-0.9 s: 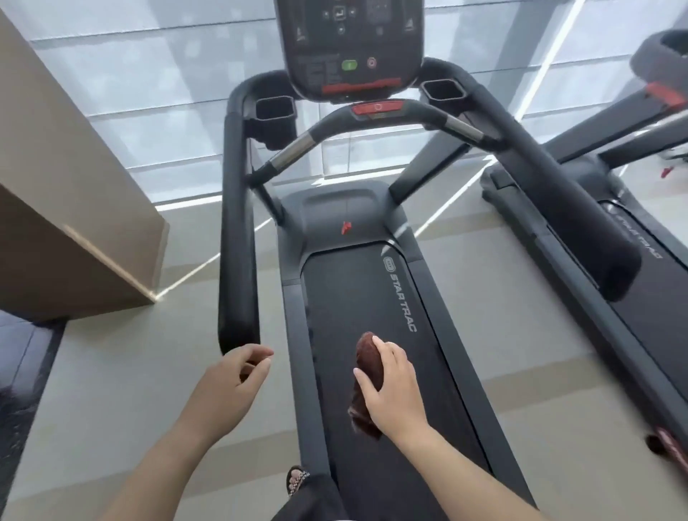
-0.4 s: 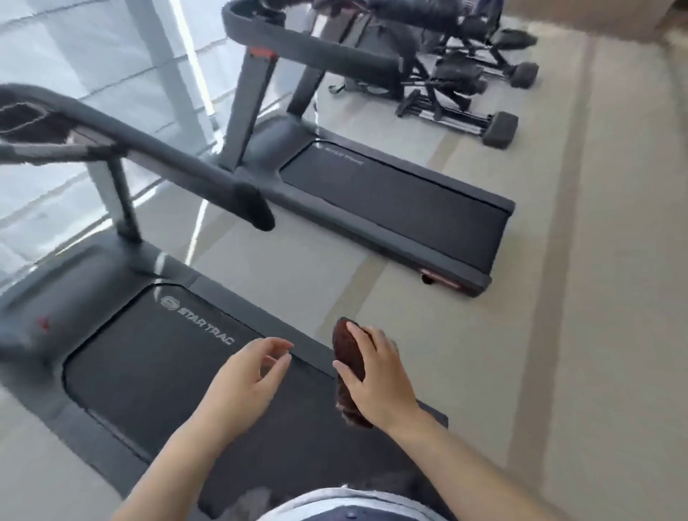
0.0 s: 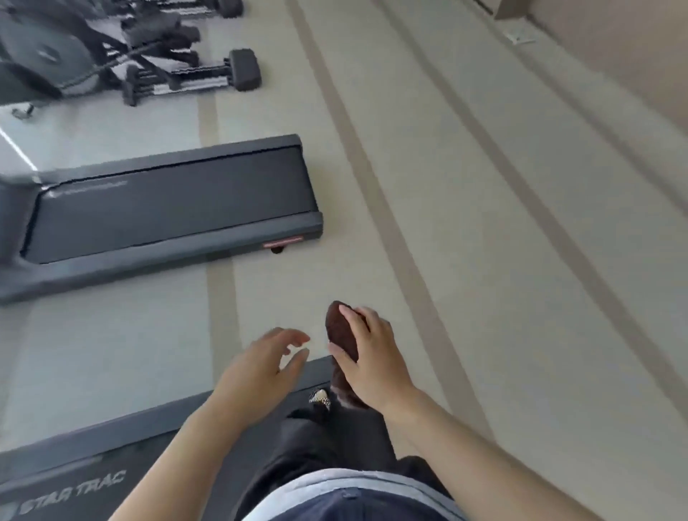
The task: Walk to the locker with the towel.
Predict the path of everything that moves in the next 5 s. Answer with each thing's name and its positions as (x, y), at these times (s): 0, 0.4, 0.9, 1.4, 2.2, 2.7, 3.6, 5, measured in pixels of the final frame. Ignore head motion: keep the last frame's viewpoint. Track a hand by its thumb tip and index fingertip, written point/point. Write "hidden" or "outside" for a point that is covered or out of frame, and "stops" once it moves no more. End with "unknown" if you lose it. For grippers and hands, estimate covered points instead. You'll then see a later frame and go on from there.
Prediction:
rolled dark brown towel: (344, 354) (446, 284) (545, 257) (615, 198) (683, 78) (648, 29) outside outside
left hand: (305, 348)/(312, 340) (407, 255)/(411, 252) (535, 218)/(543, 219) (603, 173)/(608, 174) (665, 66)/(666, 67) (634, 22)/(633, 24) outside outside
right hand: (331, 340)/(343, 303) (439, 266)/(457, 245) (543, 242)/(557, 229) (616, 187)/(627, 179) (684, 70)/outside (646, 23)/(649, 16) outside outside

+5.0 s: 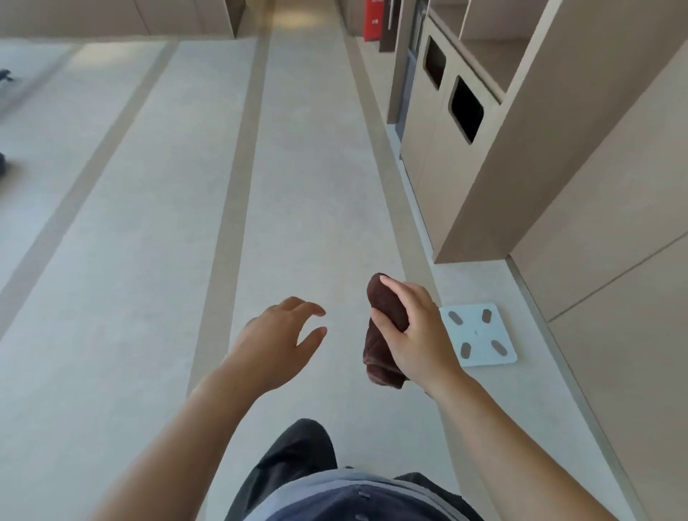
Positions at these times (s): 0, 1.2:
rolled dark brown towel: (385, 331) (458, 64)
left hand: (323, 326)/(325, 310) (443, 36)/(443, 41)
right hand: (375, 309)/(381, 276) (456, 54)/(463, 46)

